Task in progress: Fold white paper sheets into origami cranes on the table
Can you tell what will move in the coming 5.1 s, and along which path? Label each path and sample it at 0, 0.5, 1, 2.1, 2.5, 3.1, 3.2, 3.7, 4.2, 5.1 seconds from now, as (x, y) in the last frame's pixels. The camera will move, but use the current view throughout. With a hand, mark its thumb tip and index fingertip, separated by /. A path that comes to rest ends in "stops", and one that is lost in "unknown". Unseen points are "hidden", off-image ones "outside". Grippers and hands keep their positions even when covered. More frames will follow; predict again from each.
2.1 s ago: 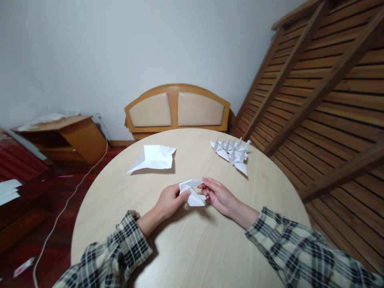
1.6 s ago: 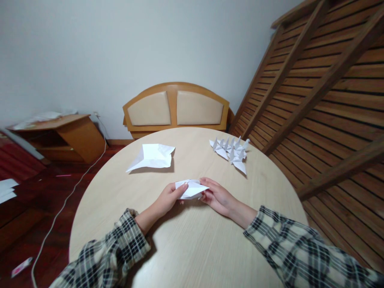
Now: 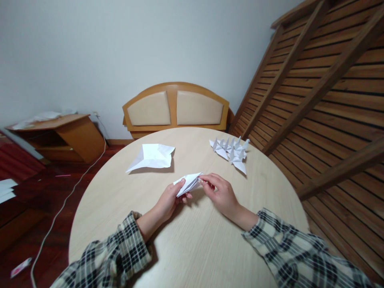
left hand: (187, 178)/(192, 185) (190, 181)/(195, 188) (192, 185)/(191, 190) (191, 185)/(193, 196) (189, 183)/(190, 188) (189, 183)/(191, 189) (189, 184)/(191, 191) (195, 193)/(189, 194) (191, 189)/(191, 186) (191, 186)/(193, 186)
right hand: (201, 182)/(196, 180) (201, 182)/(198, 183) (205, 174)/(201, 181) (199, 177)/(203, 187) (196, 184)/(197, 184) (196, 189)/(197, 181) (196, 189)/(199, 178) (199, 189)/(203, 192) (196, 187)/(197, 186) (195, 187)/(192, 178)

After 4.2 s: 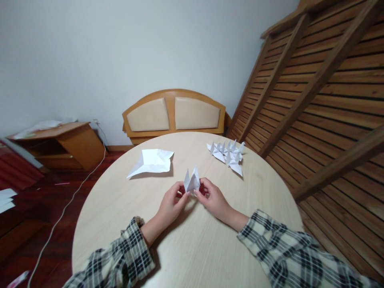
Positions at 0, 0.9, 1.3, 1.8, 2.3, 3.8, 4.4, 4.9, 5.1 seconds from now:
white origami paper crane: (192, 182) (192, 183) (192, 183) (192, 182) (191, 185) (188, 170) (187, 171) (189, 172) (190, 173)
left hand: (190, 192)/(190, 190) (189, 190)/(191, 190) (187, 191)/(191, 187) (188, 191)/(188, 189) (191, 191)/(191, 195) (194, 176)/(193, 177) (194, 177)/(192, 176) (195, 180)/(194, 177) (189, 173)/(194, 175)
right hand: (194, 191)/(195, 189) (194, 191)/(190, 182) (194, 190)/(193, 183) (194, 190)/(197, 173) (192, 191)/(193, 191) (193, 176)/(191, 163) (193, 180)/(189, 165) (194, 177)/(191, 172) (193, 176)/(192, 173)

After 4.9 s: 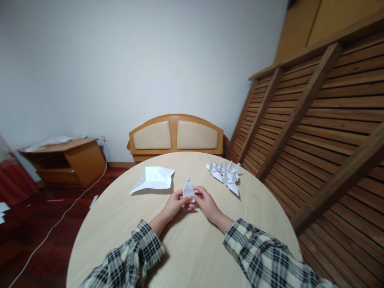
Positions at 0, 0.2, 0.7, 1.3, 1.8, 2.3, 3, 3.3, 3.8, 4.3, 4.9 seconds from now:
white origami paper crane: (188, 190) (189, 191) (188, 188) (185, 199) (186, 201) (190, 195) (188, 189) (188, 188) (179, 194) (183, 193) (188, 195)
left hand: (194, 197)/(193, 195) (188, 190)/(192, 193) (190, 191)/(191, 192) (187, 189)/(183, 184) (187, 190)/(182, 182) (190, 192)/(188, 185) (190, 191)/(186, 188) (188, 190)/(185, 187) (177, 183)/(186, 185) (182, 185)/(185, 191) (189, 188)/(190, 196)
right hand: (192, 195)/(190, 190) (192, 194)/(191, 191) (195, 192)/(190, 197) (189, 200)/(189, 196) (188, 197)/(190, 193) (195, 188)/(195, 184) (193, 194)/(187, 185) (199, 192)/(196, 181) (183, 208)/(177, 200) (194, 192)/(194, 189) (192, 194)/(190, 195)

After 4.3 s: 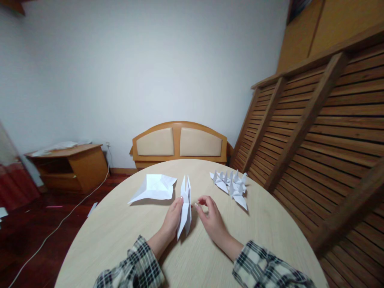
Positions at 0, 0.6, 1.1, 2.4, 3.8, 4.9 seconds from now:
white origami paper crane: (185, 206) (191, 208) (196, 213) (194, 209) (191, 206) (194, 201)
left hand: (185, 197)/(187, 203) (192, 201)/(193, 209) (195, 205)/(193, 213) (192, 203)/(189, 211) (189, 201)/(187, 201) (191, 203)/(187, 199)
right hand: (197, 205)/(197, 202) (195, 207)/(193, 209) (195, 203)/(196, 209) (201, 208)/(198, 198) (194, 205)/(192, 208) (201, 202)/(200, 200)

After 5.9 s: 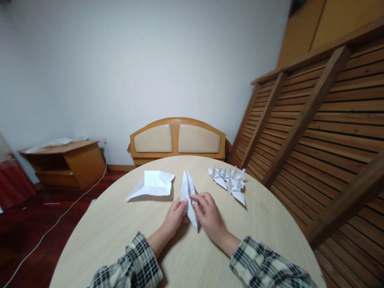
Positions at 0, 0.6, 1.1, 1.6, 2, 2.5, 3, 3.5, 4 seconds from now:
white origami paper crane: (188, 198) (188, 199) (191, 203) (191, 204) (190, 203) (190, 203) (188, 203) (187, 203) (190, 206)
left hand: (190, 199)/(191, 202) (191, 199)/(191, 205) (192, 205)/(193, 213) (192, 205)/(193, 210) (190, 202)/(191, 208) (190, 203)/(191, 207) (190, 203)/(191, 205) (190, 203)/(190, 206) (192, 206)/(191, 209)
right hand: (196, 203)/(191, 196) (195, 205)/(192, 196) (196, 203)/(195, 201) (196, 202)/(195, 203) (195, 203)/(195, 203) (193, 204)/(194, 204) stops

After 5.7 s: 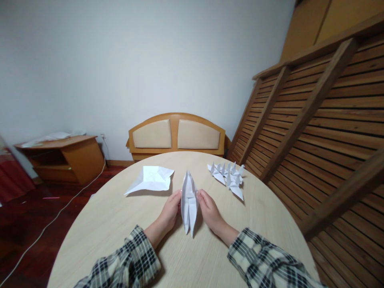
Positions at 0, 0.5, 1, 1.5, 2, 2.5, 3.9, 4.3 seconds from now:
white origami paper crane: (189, 202) (187, 200) (186, 200) (190, 197) (186, 197) (178, 191) (182, 186) (184, 191)
left hand: (186, 192)/(188, 195) (183, 190)/(182, 188) (187, 197)/(183, 196) (184, 195)/(186, 193) (187, 195)/(190, 192) (179, 194)/(179, 191) (169, 181)/(171, 183) (169, 180)/(169, 187)
right hand: (197, 193)/(195, 201) (195, 196)/(192, 187) (196, 202)/(188, 196) (202, 198)/(192, 188) (200, 199)/(192, 190) (195, 199)/(191, 201) (201, 193)/(200, 197) (201, 191)/(197, 185)

